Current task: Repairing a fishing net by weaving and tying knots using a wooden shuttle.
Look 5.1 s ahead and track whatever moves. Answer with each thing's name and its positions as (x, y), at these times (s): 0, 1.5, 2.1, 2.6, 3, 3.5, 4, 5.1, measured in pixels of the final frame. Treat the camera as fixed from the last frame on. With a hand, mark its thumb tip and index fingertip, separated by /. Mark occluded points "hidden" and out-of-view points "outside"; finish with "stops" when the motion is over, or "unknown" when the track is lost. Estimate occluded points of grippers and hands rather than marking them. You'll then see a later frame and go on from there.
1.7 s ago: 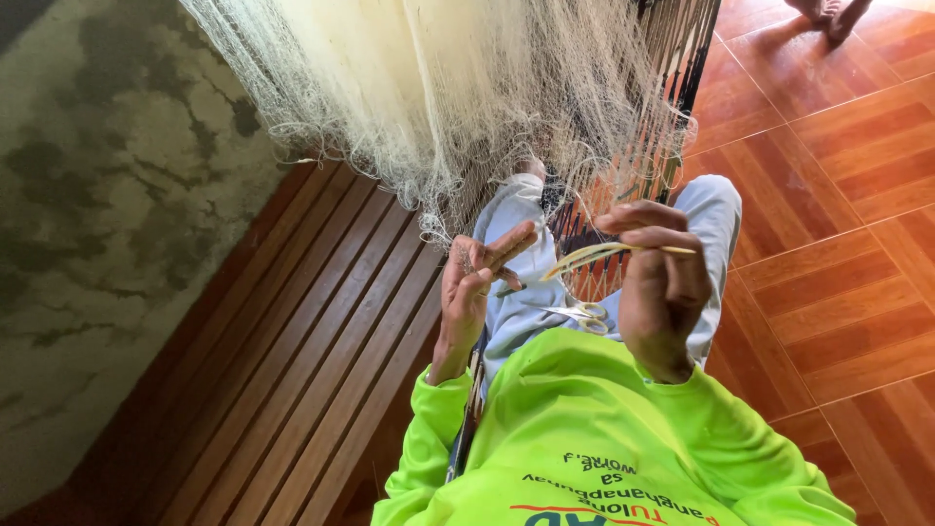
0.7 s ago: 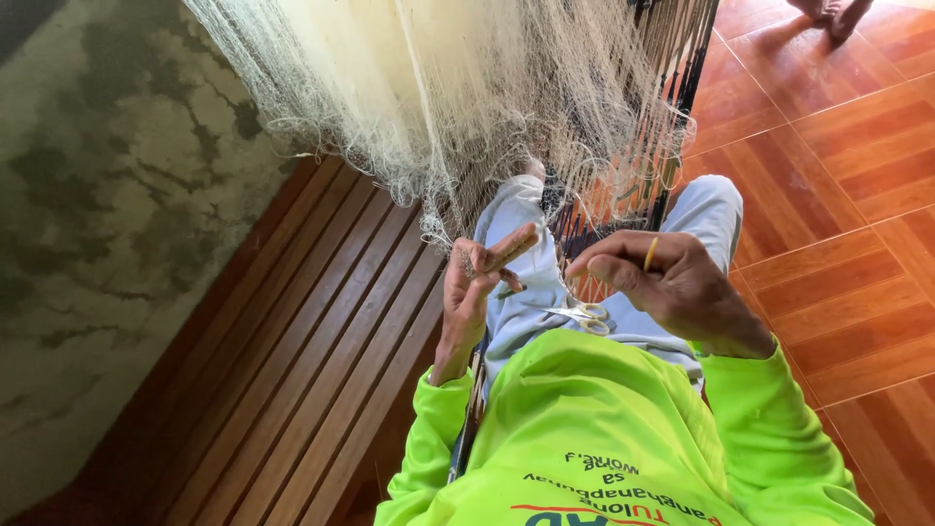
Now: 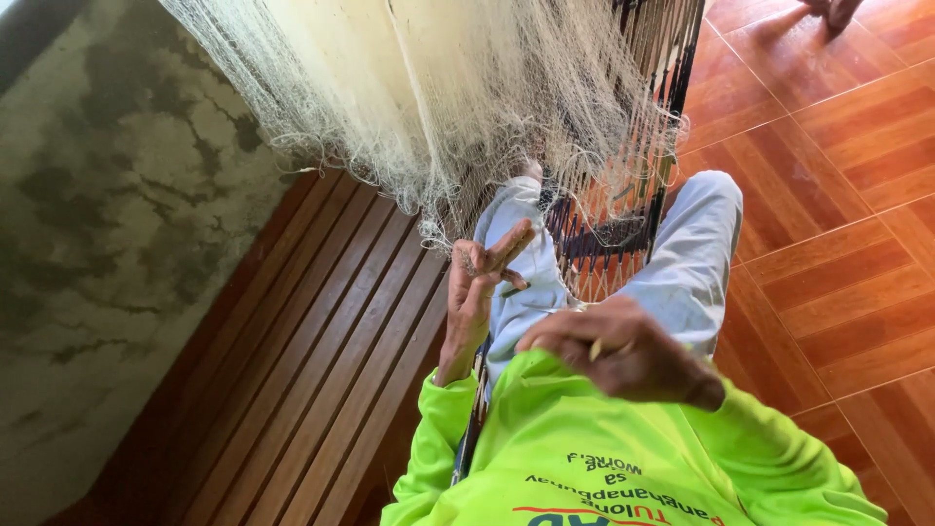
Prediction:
wooden netting shuttle: (596, 349) (545, 392) (524, 308) (510, 253) (512, 260) (505, 275) (525, 277) (596, 262)
right hand: (541, 347)/(517, 344) (558, 395)/(555, 395) (578, 242)/(543, 228) (541, 256)/(521, 246) (532, 261)/(518, 256) (515, 290)/(500, 261) (502, 284)/(491, 281) (571, 284)/(559, 256)

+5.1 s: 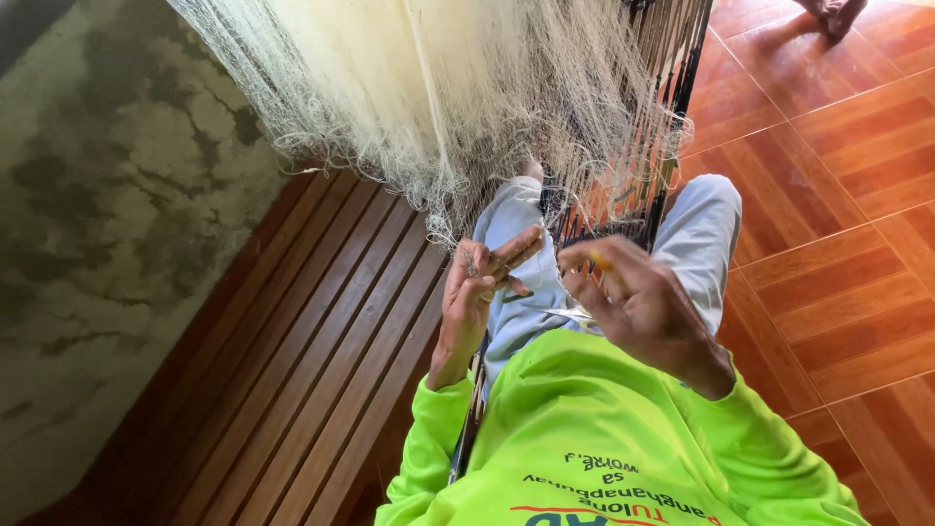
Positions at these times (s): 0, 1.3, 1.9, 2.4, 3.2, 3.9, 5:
wooden netting shuttle: (600, 263) (534, 375) (544, 365) stops
scissors with cream handles: (574, 314) (574, 314) (574, 309) (580, 309) (577, 313) (557, 293) (552, 293)
left hand: (491, 274)/(481, 264) (507, 262)/(471, 258) (541, 290)/(488, 256) (517, 312)/(481, 259) (537, 330)/(491, 265) (544, 337)/(488, 265) (563, 340)/(498, 261)
right hand: (575, 285)/(564, 257) (531, 372)/(512, 369) (590, 327)/(588, 318) (598, 320)/(583, 289) (587, 332)/(595, 293) (568, 309)/(580, 275) (562, 301)/(566, 276)

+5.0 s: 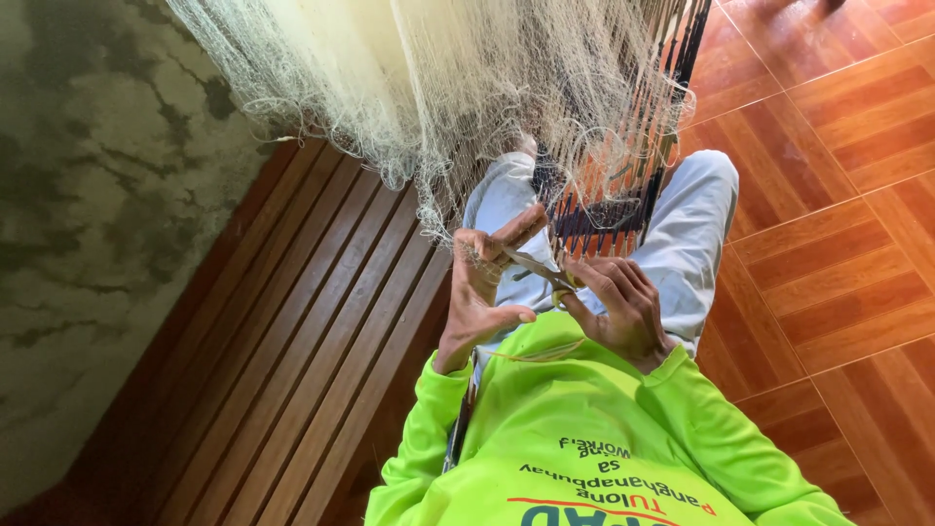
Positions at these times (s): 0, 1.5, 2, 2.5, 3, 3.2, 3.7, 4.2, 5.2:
wooden netting shuttle: (542, 352) hidden (628, 242) (634, 240) (663, 229) (661, 228) (664, 232) (654, 235) (653, 209)
scissors with cream handles: (552, 278) (571, 292) stops
left hand: (564, 328)/(497, 245) (429, 241)/(457, 232) (462, 252)/(494, 246) (434, 254)/(457, 240) (431, 249)/(454, 237) (423, 244)/(448, 236) (337, 247)/(338, 213) (343, 256)/(347, 235) (424, 246)/(428, 244)
right hand: (562, 285)/(566, 260) (560, 321)/(544, 312) (605, 233)/(564, 234) (595, 213)/(577, 211) (629, 199)/(612, 200) (626, 202)/(610, 201) (624, 206)/(604, 203) (624, 204)/(608, 197) (630, 177)/(611, 173)

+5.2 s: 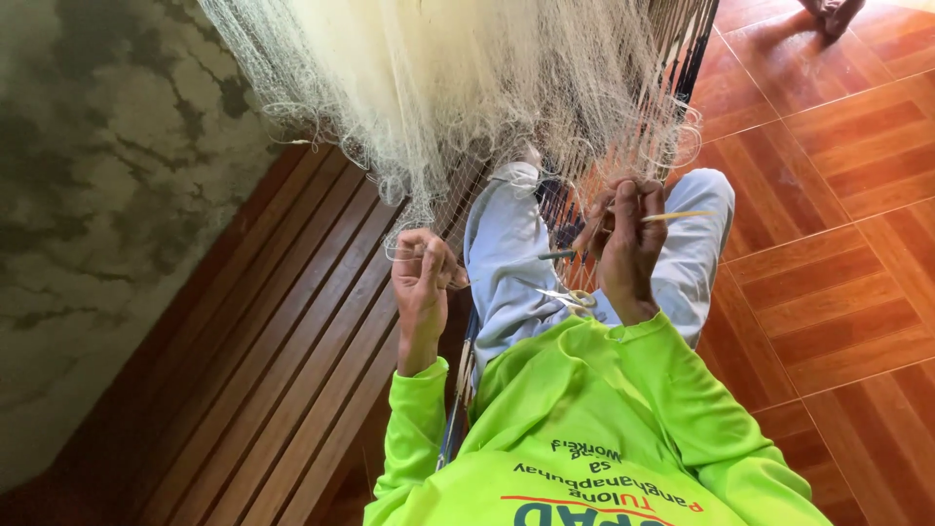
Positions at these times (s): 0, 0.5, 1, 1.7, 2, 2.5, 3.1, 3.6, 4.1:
wooden netting shuttle: (657, 218) (653, 205) (647, 196) (568, 287) (579, 305) (562, 307) (574, 301) (574, 303) (573, 318)
white fishing net: (456, 88) (456, 91) (455, 89) (452, 97) (461, 101) (461, 101) (466, 102) (472, 100) (465, 105)
left hand: (431, 244)/(435, 243) (445, 238)/(451, 234) (473, 239)/(483, 243) (467, 232)/(472, 236) (457, 226)/(463, 228) (467, 230)/(471, 232) (459, 228)/(463, 231) (469, 227)/(475, 229) (467, 228)/(473, 229)
right hand: (636, 187)/(617, 183) (621, 178)/(604, 175) (612, 177)/(596, 173) (503, 286)/(501, 277) (519, 299)/(517, 292) (499, 288)/(499, 273) (508, 295)/(513, 262) (507, 294)/(509, 287) (514, 297)/(513, 292)

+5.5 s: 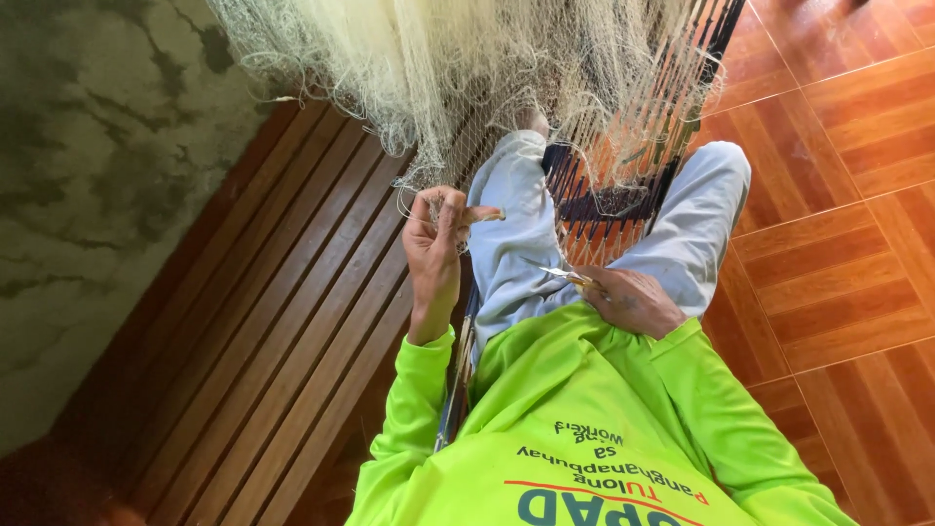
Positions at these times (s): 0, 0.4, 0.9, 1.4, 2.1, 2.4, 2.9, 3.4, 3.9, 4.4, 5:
wooden netting shuttle: hidden hidden (628, 314) (597, 299) (589, 302) (593, 321) (545, 284) (630, 198) (651, 190) (665, 151) (693, 193)
scissors with cream handles: (576, 278) (574, 279) (565, 324) (539, 314) (531, 309) (533, 304) (531, 272) (550, 275) stops
white fishing net: (467, 67) (472, 66) (471, 64) (475, 61) (476, 65) (475, 63) (467, 47) (466, 43) (471, 51) (490, 66) (491, 62)
left hand: (451, 199)/(458, 200) (452, 200)/(459, 202) (451, 195)/(458, 195) (459, 195)/(465, 195) (463, 195)/(469, 196) (451, 194)/(458, 194) (441, 200)/(460, 204) (458, 202)/(474, 209) (422, 197)/(438, 197) (393, 200)/(415, 197) (404, 223)/(419, 208)
right hand: (591, 296)/(582, 276) (589, 295)/(580, 267) (593, 337)/(554, 343) (563, 317)/(514, 323) (548, 314)/(515, 316) (535, 333)/(523, 306) (544, 286)/(544, 273) (588, 206)/(545, 185) (607, 154)/(580, 153) (621, 124)/(578, 129) (678, 153)/(651, 107)

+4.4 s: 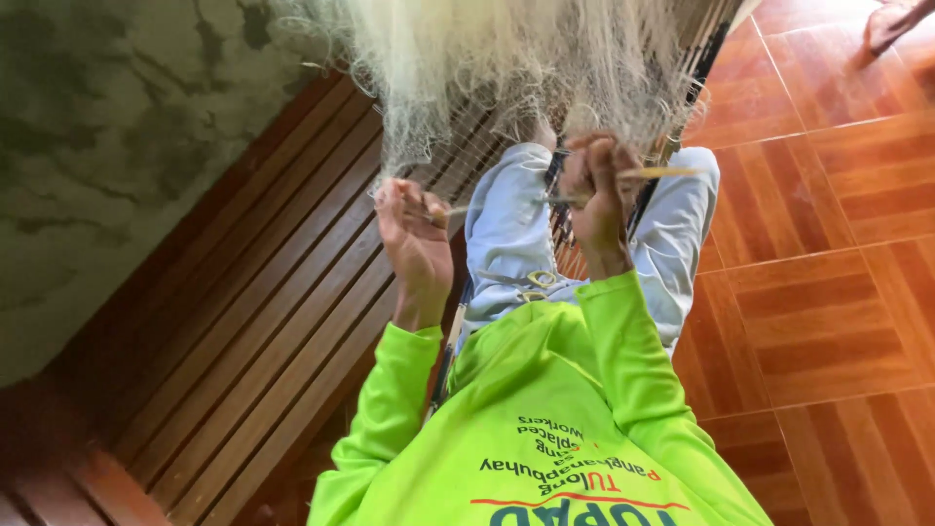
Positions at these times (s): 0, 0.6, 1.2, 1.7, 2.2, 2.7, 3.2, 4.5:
wooden netting shuttle: (650, 172) (671, 216) (656, 217) (637, 234) (640, 237) (629, 232) (626, 228) (615, 229)
white fishing net: (489, 67) (489, 63) (478, 64) (481, 39) (499, 29) (500, 35) (504, 29) (487, 39)
left hand: (380, 187)/(402, 187) (388, 211)/(404, 198) (346, 218)/(360, 206) (237, 218)/(179, 197) (331, 186)/(305, 153) (420, 201)/(434, 219) (396, 195)/(412, 214) (435, 217)/(443, 211)
right hand: (611, 141)/(570, 141) (660, 175)/(641, 127) (643, 177)/(635, 130) (615, 190)/(606, 144) (626, 196)/(608, 151) (612, 191)/(593, 152) (606, 185)/(589, 148) (590, 186)/(561, 173)

